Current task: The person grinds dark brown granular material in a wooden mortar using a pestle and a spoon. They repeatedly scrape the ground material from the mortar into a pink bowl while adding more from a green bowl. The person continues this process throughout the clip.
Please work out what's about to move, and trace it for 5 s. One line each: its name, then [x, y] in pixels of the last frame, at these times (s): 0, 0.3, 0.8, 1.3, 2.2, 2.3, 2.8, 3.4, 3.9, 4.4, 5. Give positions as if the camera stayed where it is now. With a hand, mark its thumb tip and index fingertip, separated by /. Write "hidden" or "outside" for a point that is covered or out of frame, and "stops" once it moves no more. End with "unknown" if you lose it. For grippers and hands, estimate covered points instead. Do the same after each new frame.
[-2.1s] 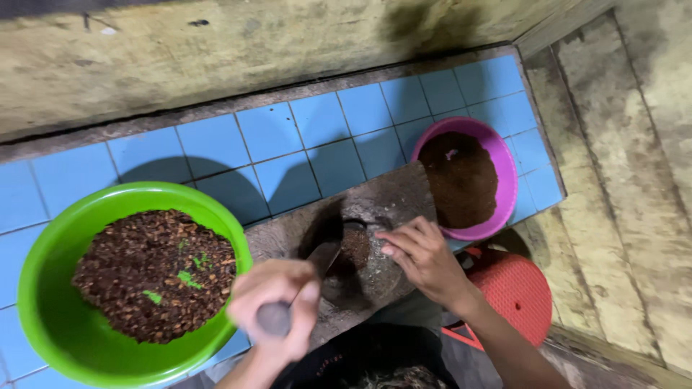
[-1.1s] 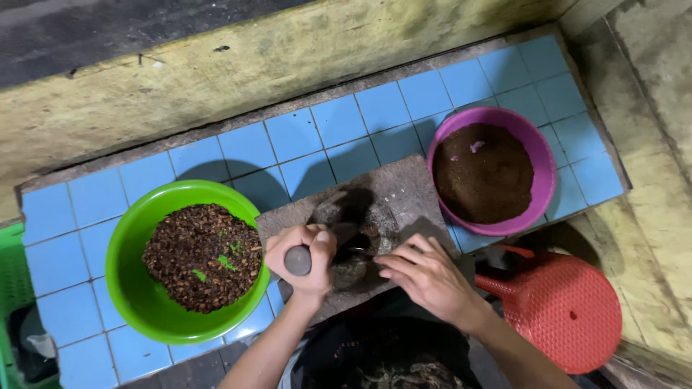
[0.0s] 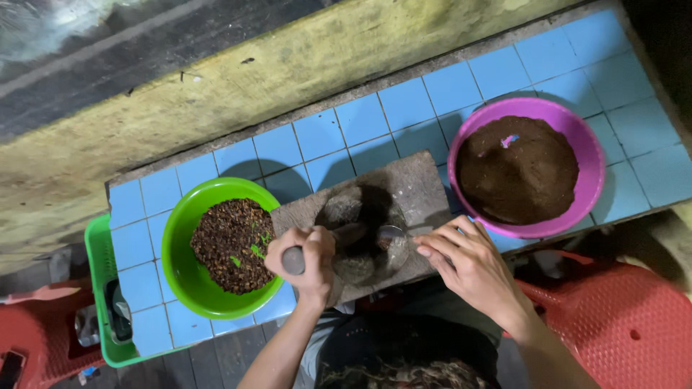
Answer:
dark wooden pestle: [331, 240] [332, 253] [327, 258] [340, 237] [345, 250] [347, 249] [347, 247] [340, 242] [339, 251] [341, 247] [333, 261]
metal spoon: [413, 238] [422, 233] [423, 226] [432, 215] [433, 221] [433, 220] [431, 221] [426, 222] [423, 224] stops
left hand: [314, 233]/[310, 263] [312, 255]/[307, 284] [308, 256]/[309, 286] [321, 229]/[321, 259] [332, 240]/[330, 273] [333, 245]/[328, 279] [332, 240]/[332, 270] [342, 229]/[338, 256] [342, 244]/[335, 274] [342, 242]/[331, 275] [342, 242]/[335, 267]
right hand: [421, 253]/[415, 241] [431, 242]/[423, 236] [451, 231]/[428, 231] [480, 237]/[443, 227] [474, 243]/[439, 231] [473, 242]/[439, 231] [472, 246]/[438, 235] [462, 249]/[432, 236] [460, 253]/[431, 236] [460, 254]/[431, 237] [453, 253]/[426, 237]

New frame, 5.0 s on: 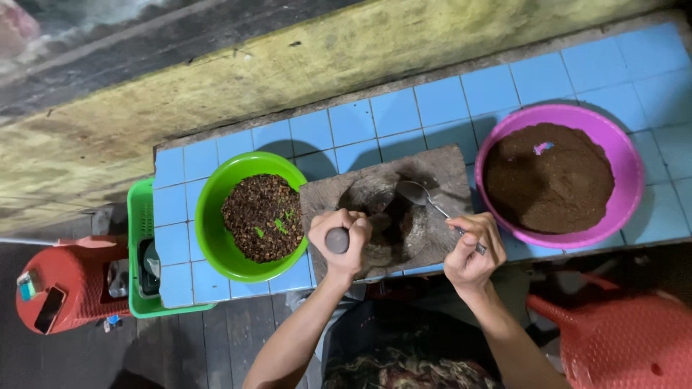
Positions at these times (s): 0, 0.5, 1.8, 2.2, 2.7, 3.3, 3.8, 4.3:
dark wooden pestle: [354, 231] [314, 238] [299, 247] stops
metal spoon: [439, 209] [402, 210] [395, 230] [391, 237] [404, 224] [406, 223] [398, 220] [400, 221]
left hand: [364, 214]/[354, 238] [271, 230]/[267, 255] [220, 252]/[245, 265] stops
right hand: [470, 236]/[445, 221] [409, 218]/[407, 210] [403, 228]/[406, 241] [401, 233]/[399, 236] [423, 221]/[417, 225] [419, 226]/[414, 233] [412, 225]/[410, 234] [417, 217]/[412, 228]

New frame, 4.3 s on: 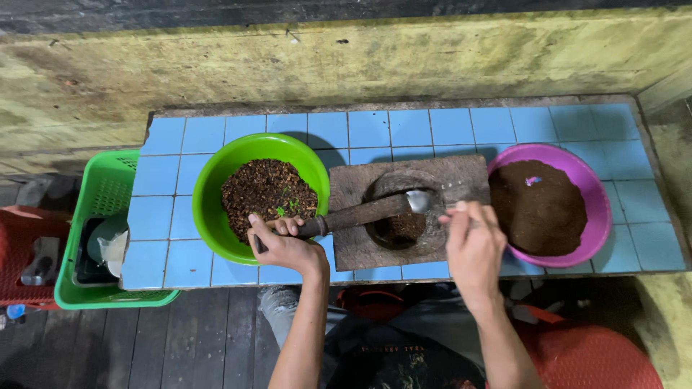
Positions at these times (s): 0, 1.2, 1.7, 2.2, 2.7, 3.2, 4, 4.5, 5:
metal spoon: [436, 210] [414, 242] [423, 226] [415, 211] [409, 222] [422, 215] [423, 204] [431, 229] [423, 222]
left hand: [251, 214]/[276, 232] [248, 221]/[274, 236] [249, 221]/[273, 235] [244, 221]/[275, 236] [247, 236]/[271, 241] [247, 239]/[272, 241] [245, 241]/[270, 243] [247, 229]/[271, 238] [246, 233]/[270, 238]
right hand: [457, 206]/[444, 218] [432, 242]/[425, 238] [436, 238]/[432, 229] [420, 227]/[412, 226] [420, 237]/[411, 229] [432, 222]/[425, 219] [429, 225]/[420, 218] [443, 234]/[433, 231] [435, 225]/[426, 222]

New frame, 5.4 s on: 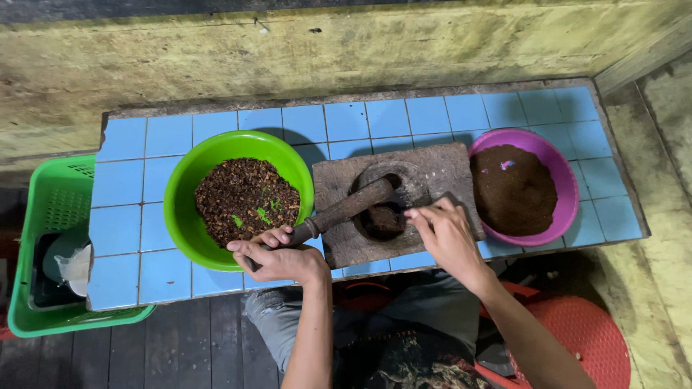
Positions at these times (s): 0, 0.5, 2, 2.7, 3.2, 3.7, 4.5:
metal spoon: [404, 215] [405, 212] [416, 198] [401, 230] [407, 214] [393, 224] [394, 227]
right hand: [412, 218]/[406, 222] [419, 218]/[409, 218] [426, 208]/[421, 208] [418, 239]/[410, 237] [419, 221]/[411, 219] [415, 225]/[403, 229] [404, 229]/[398, 239]

